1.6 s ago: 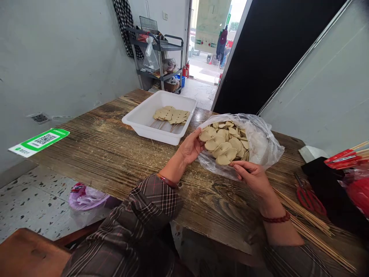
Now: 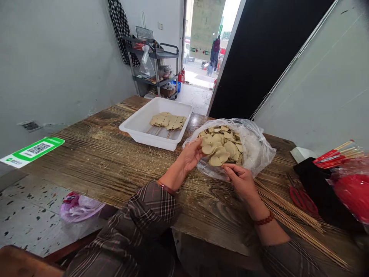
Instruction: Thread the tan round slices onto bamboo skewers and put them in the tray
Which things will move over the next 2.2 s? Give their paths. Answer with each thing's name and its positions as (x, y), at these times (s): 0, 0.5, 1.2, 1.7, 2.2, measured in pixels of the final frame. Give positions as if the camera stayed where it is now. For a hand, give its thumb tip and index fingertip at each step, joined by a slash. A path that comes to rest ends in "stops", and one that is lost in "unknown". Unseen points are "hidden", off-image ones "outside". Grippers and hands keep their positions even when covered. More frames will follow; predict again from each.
left hand: (204, 138)/(208, 139) (217, 151)/(216, 147) (220, 152)/(220, 150) (222, 154)/(222, 152) (212, 145)/(213, 144)

